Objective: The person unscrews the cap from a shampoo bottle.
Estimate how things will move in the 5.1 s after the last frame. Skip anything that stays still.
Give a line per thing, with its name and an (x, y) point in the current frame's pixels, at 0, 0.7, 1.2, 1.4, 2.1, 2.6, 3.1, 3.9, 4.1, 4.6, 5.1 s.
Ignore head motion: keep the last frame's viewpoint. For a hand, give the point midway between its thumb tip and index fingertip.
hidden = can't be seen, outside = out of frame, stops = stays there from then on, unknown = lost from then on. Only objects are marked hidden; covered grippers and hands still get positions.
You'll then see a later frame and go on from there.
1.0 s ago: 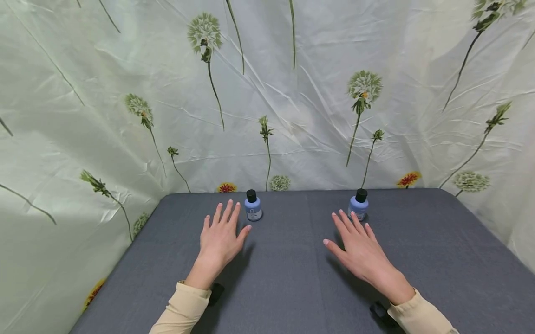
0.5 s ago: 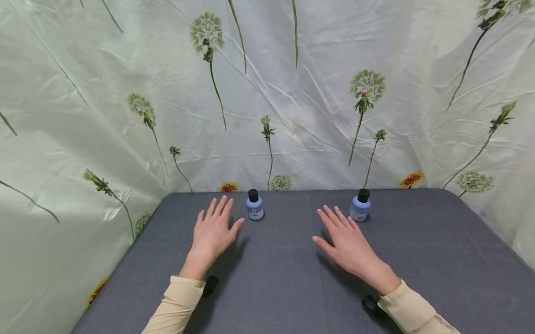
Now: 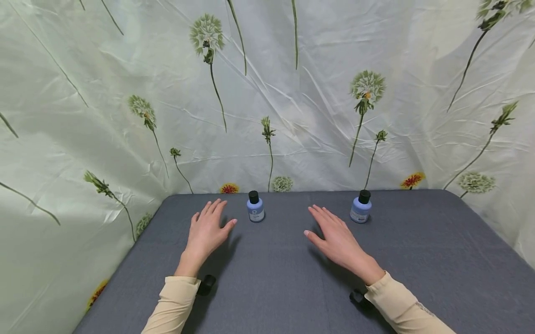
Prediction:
black bottle cap: (253, 197) (253, 197) (253, 197) (253, 197) (253, 197) (253, 197) (254, 195) (255, 196) (257, 197) (258, 196) (264, 197)
left hand: (227, 213) (229, 209) (232, 206) (233, 205) (243, 197) (249, 195) (253, 195) (254, 197) (256, 196) (258, 196) (264, 197)
right hand: (305, 221) (294, 218) (286, 215) (282, 213) (268, 211) (260, 206) (254, 208) (254, 211) (255, 210) (257, 211) (262, 213)

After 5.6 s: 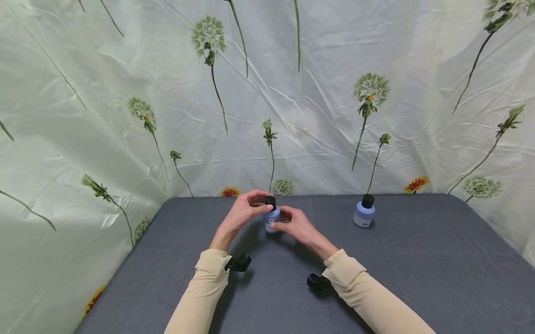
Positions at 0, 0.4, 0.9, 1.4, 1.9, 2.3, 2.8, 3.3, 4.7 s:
light blue shampoo bottle: (272, 219) (278, 221) (287, 224) (293, 227) (301, 230) (307, 233) (312, 239) (312, 245) (313, 244)
black bottle cap: (271, 201) (276, 204) (285, 207) (292, 209) (299, 213) (306, 216) (312, 221) (310, 228) (308, 228)
left hand: (271, 203) (277, 205) (285, 208) (293, 211) (300, 214) (307, 217) (312, 223) (311, 230) (312, 230)
right hand: (270, 219) (274, 220) (283, 223) (290, 226) (297, 229) (303, 231) (309, 236) (308, 242) (309, 242)

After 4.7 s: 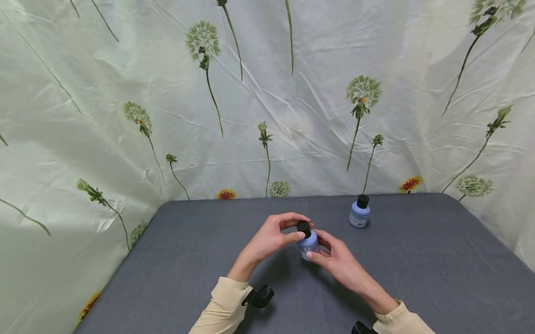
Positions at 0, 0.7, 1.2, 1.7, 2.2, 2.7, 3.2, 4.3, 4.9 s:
black bottle cap: (303, 228) (302, 230) (301, 230) (301, 231) (300, 231) (299, 231) (296, 233) stops
left hand: (307, 230) (305, 233) (304, 231) (303, 231) (302, 233) (299, 233) (301, 234) (296, 235) (296, 237)

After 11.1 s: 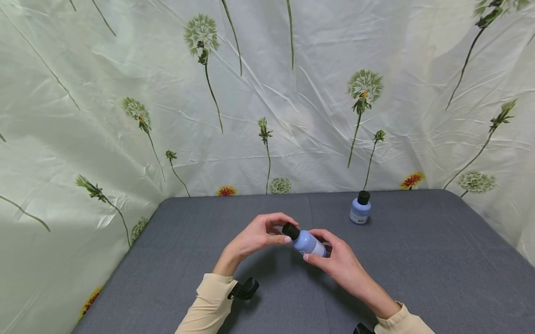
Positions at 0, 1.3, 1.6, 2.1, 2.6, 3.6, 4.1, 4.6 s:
light blue shampoo bottle: (309, 245) (311, 243) (311, 242) (310, 241) (311, 242) (310, 240) (306, 234) (300, 227)
black bottle cap: (291, 231) (284, 225) (284, 227) (284, 228) (283, 228) (275, 232) (267, 228) (259, 224)
left hand: (293, 234) (286, 226) (285, 231) (284, 226) (286, 230) (277, 235) (269, 231) (260, 227)
right hand: (303, 244) (307, 244) (307, 243) (306, 242) (305, 243) (305, 240) (302, 235) (296, 228)

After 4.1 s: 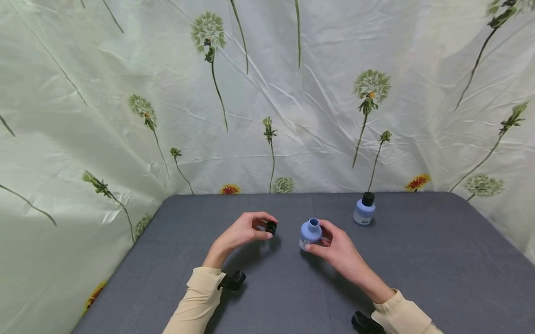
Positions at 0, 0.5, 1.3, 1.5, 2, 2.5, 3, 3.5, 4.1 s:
light blue shampoo bottle: (310, 235) (304, 227) (288, 217) (283, 215) (271, 214) (265, 213) stops
black bottle cap: (271, 227) (262, 223) (247, 219) (244, 218) (239, 217) stops
left hand: (273, 230) (264, 226) (247, 220) (245, 219) (239, 219) (236, 219) (236, 219) (235, 218) (224, 222)
right hand: (305, 235) (300, 228) (285, 216) (280, 214) (268, 213) (262, 213) (261, 213) (262, 213) (273, 214)

